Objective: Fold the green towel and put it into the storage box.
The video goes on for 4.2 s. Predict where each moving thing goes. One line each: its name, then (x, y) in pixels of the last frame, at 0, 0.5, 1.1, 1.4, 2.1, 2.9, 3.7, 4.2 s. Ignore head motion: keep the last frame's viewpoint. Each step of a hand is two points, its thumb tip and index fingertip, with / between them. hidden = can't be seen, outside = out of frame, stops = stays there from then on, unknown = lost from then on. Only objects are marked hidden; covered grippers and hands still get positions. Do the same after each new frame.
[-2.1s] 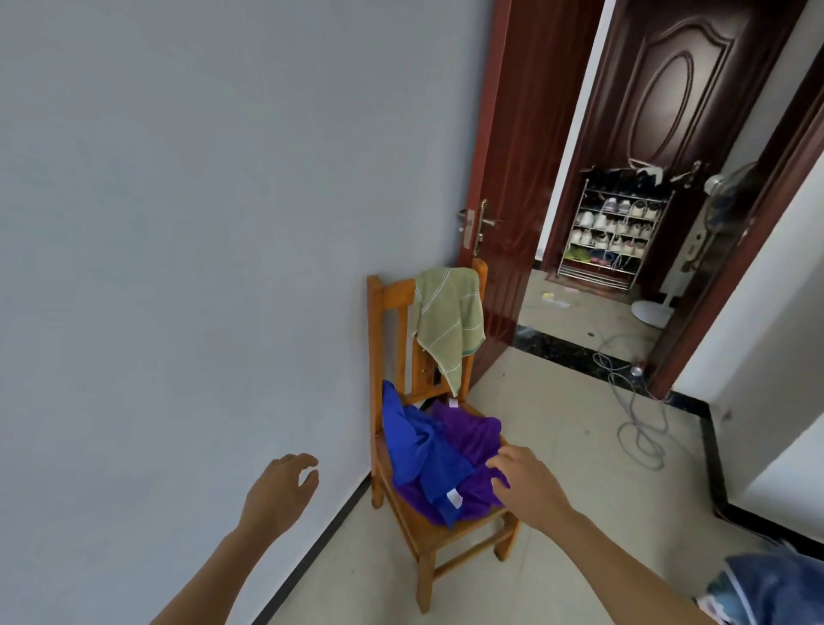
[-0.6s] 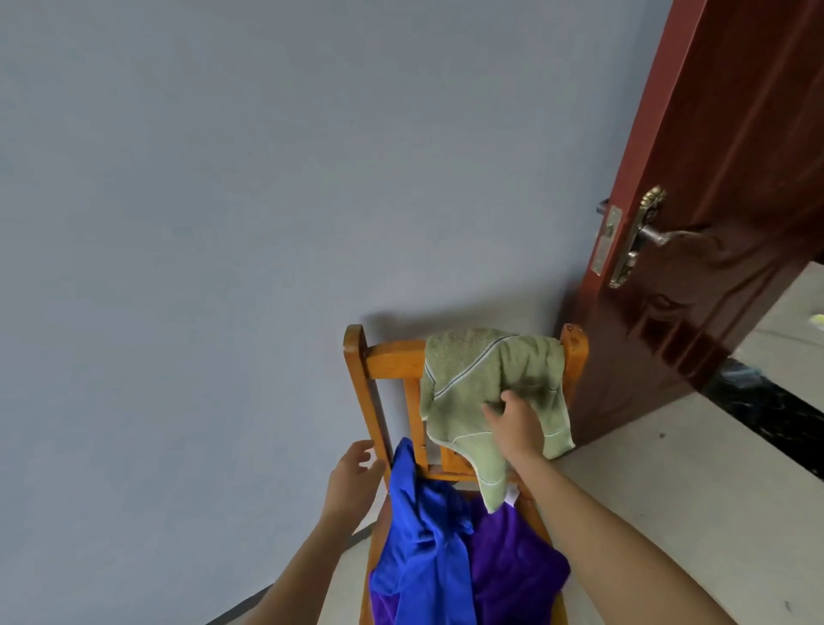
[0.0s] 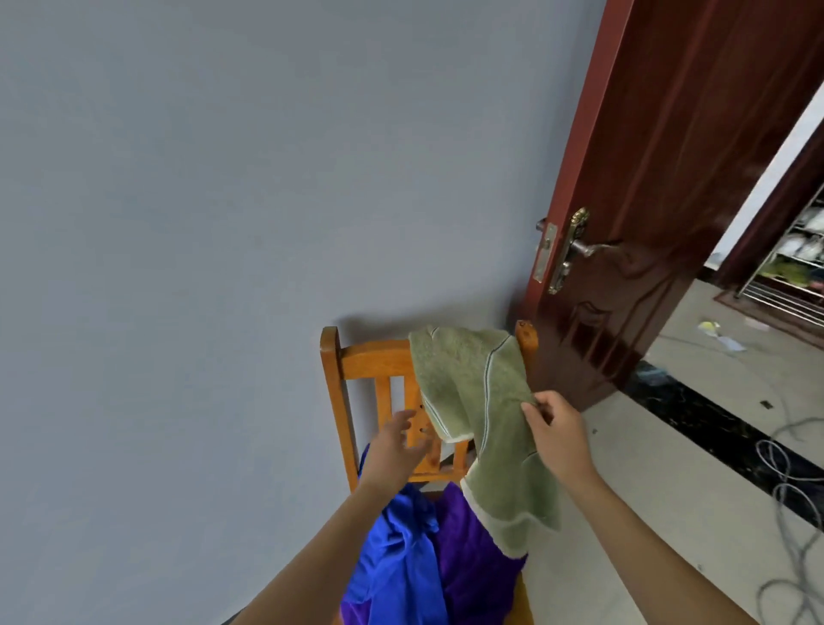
green striped towel: (489, 419) (497, 439) (482, 538) (472, 552) (495, 516) (518, 607) (501, 562) (463, 578)
left hand: (430, 434)/(414, 407) (490, 492)/(463, 399) (427, 468)/(431, 466) (428, 467)/(436, 466) (493, 468)/(508, 473) (476, 544)/(473, 560) (431, 550)/(431, 555) (421, 596)/(386, 562)
right hand: (523, 404)/(523, 403) (510, 385)/(504, 390) (551, 398)/(537, 404) (556, 426)/(552, 430) (522, 589)/(527, 540) (452, 497)/(449, 499) (503, 463)/(522, 476) (573, 557)/(566, 532)

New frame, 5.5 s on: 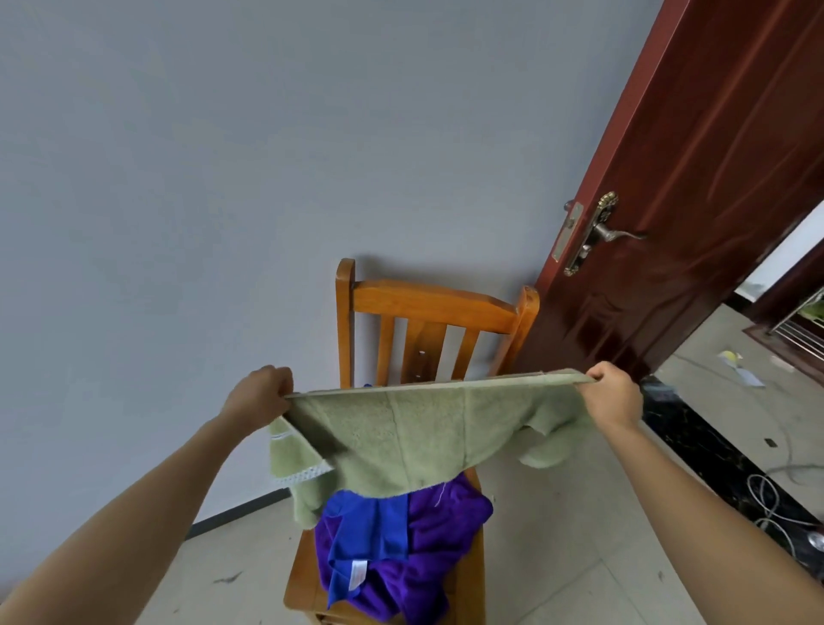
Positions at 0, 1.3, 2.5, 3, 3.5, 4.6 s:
green striped towel: (418, 432) (410, 408) (385, 515) (391, 493) (417, 511) (441, 494)
left hand: (279, 399)/(286, 395) (272, 438)/(277, 428) (266, 572)/(265, 581) (354, 519)/(362, 502) (413, 573)/(415, 565) (422, 520)/(433, 538)
right hand: (578, 379)/(582, 383) (577, 425)/(584, 428) (391, 580)/(389, 565) (407, 510)/(400, 518) (427, 568)/(423, 566) (461, 549)/(470, 546)

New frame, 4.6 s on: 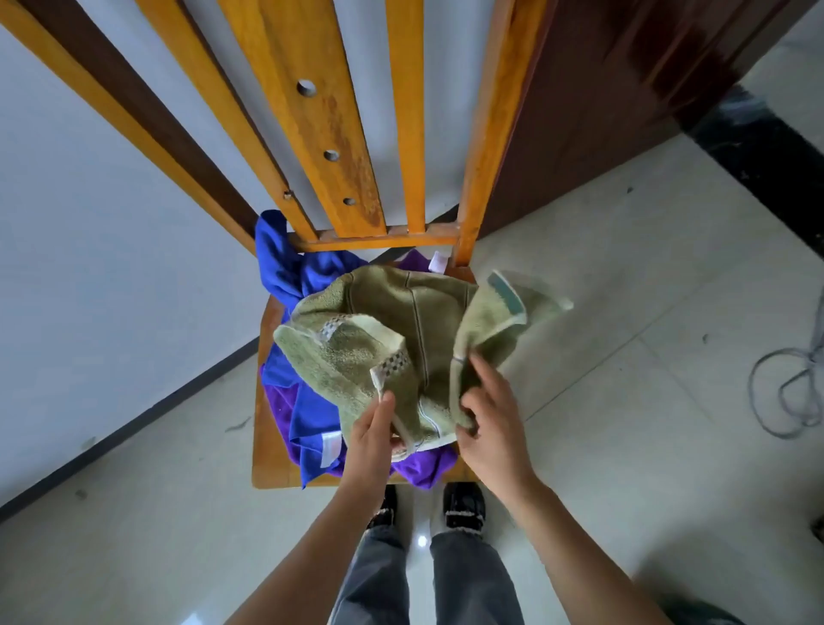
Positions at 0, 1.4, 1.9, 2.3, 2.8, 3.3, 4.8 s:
green striped towel: (415, 348) (370, 361) (371, 366) (376, 358) (375, 331) (287, 346) (349, 396)
left hand: (388, 393)/(408, 415) (328, 438)/(335, 441) (333, 424)/(347, 435) (358, 405)/(355, 410) (288, 261)/(296, 265) (10, 267)/outside (209, 472)/(218, 463)
right hand: (456, 416)/(468, 418) (379, 411)/(381, 413) (345, 448)/(330, 446) (398, 491)/(416, 457) (384, 396)/(409, 388) (541, 309)/(530, 301) (506, 452)/(483, 446)

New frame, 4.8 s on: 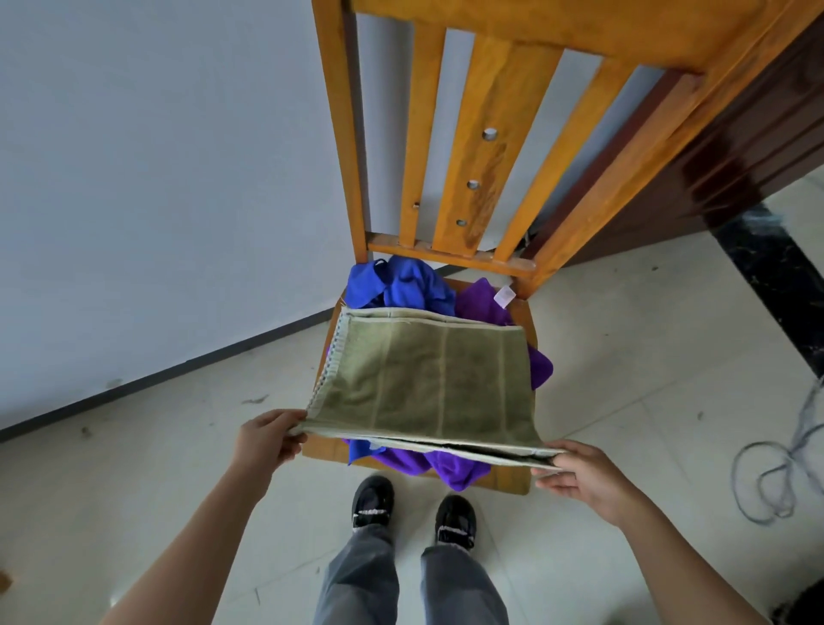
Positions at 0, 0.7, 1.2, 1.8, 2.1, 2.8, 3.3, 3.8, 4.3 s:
green striped towel: (429, 384) (427, 378) (426, 380) (424, 380) (427, 379) (430, 393) (424, 391) (424, 370) (434, 354)
left hand: (294, 421)/(306, 416) (337, 362)/(338, 356) (348, 316)/(345, 318) (333, 376)/(315, 363) (338, 413)/(326, 409) (323, 458)/(321, 460) (302, 467)/(312, 460) (307, 385)/(312, 381) (329, 308)/(330, 311)
right hand: (554, 461)/(535, 452) (513, 436)/(506, 440) (507, 426)/(499, 426) (510, 442)/(498, 439) (519, 462)/(504, 458) (538, 498)/(522, 493) (548, 455)/(540, 439) (534, 398)/(532, 390) (539, 335)/(536, 336)

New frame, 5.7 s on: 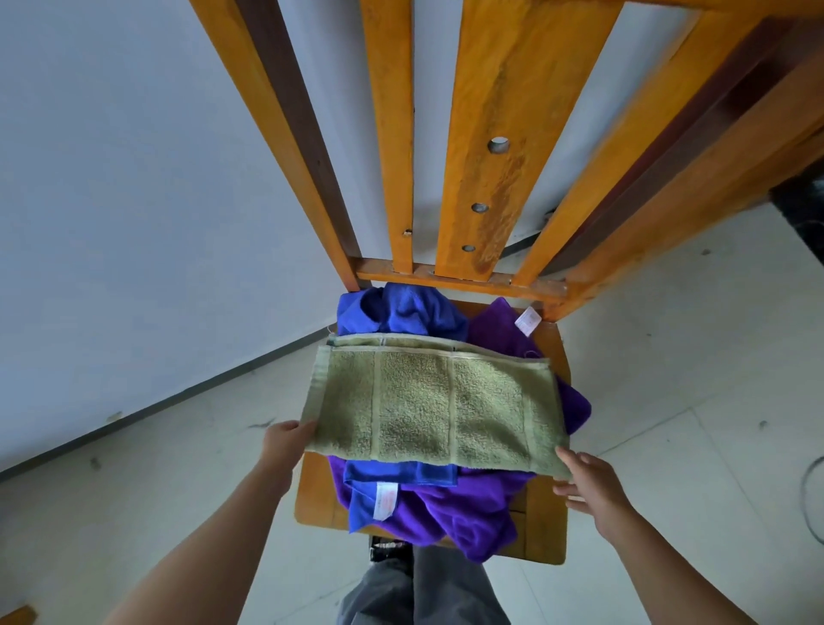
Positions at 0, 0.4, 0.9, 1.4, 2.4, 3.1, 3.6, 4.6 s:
green striped towel: (438, 406) (440, 410) (405, 405) (386, 398) (386, 395) (360, 405) (7, 623) hidden
left hand: (315, 422)/(314, 436) (320, 423)/(304, 416) (376, 472)/(378, 447) (318, 407)/(318, 380) (357, 468)/(354, 422) (302, 496)/(297, 447) outside unknown
right hand: (562, 447)/(559, 460) (556, 446)/(561, 445) (431, 423)/(432, 407) (315, 457)/(313, 439) (411, 448)/(386, 433) (409, 445)/(356, 428) outside unknown

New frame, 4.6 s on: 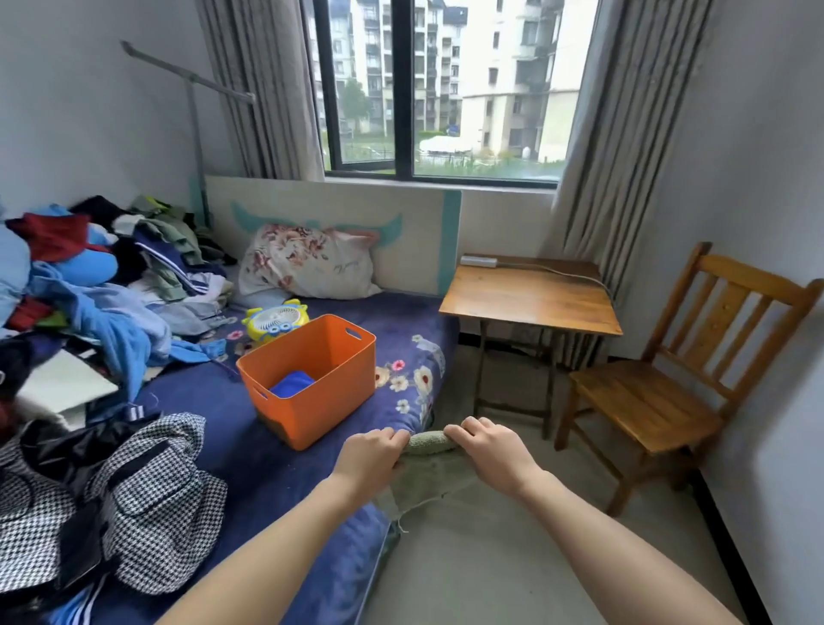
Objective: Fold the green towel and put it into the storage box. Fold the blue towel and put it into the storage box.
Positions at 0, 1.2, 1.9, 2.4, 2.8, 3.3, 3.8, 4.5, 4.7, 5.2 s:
green striped towel: (429, 470) (343, 346) (330, 351) (336, 384) (337, 386) (337, 386) hidden hidden hidden hidden
left hand: (388, 502)/(389, 470) (330, 351)/(327, 332) (311, 330)/(311, 330) (344, 382)/(341, 390) (335, 369)/(332, 379) (300, 353)/(298, 359) (271, 393)/(261, 406) (573, 616)/outside outside outside
right hand: (473, 474)/(450, 439) (368, 322)/(349, 309) (333, 318)/(329, 314) (357, 362)/(354, 366) (352, 349)/(350, 355) (337, 330)/(334, 336) (282, 354)/(271, 362) (406, 536)/(388, 584) (485, 575)/outside outside

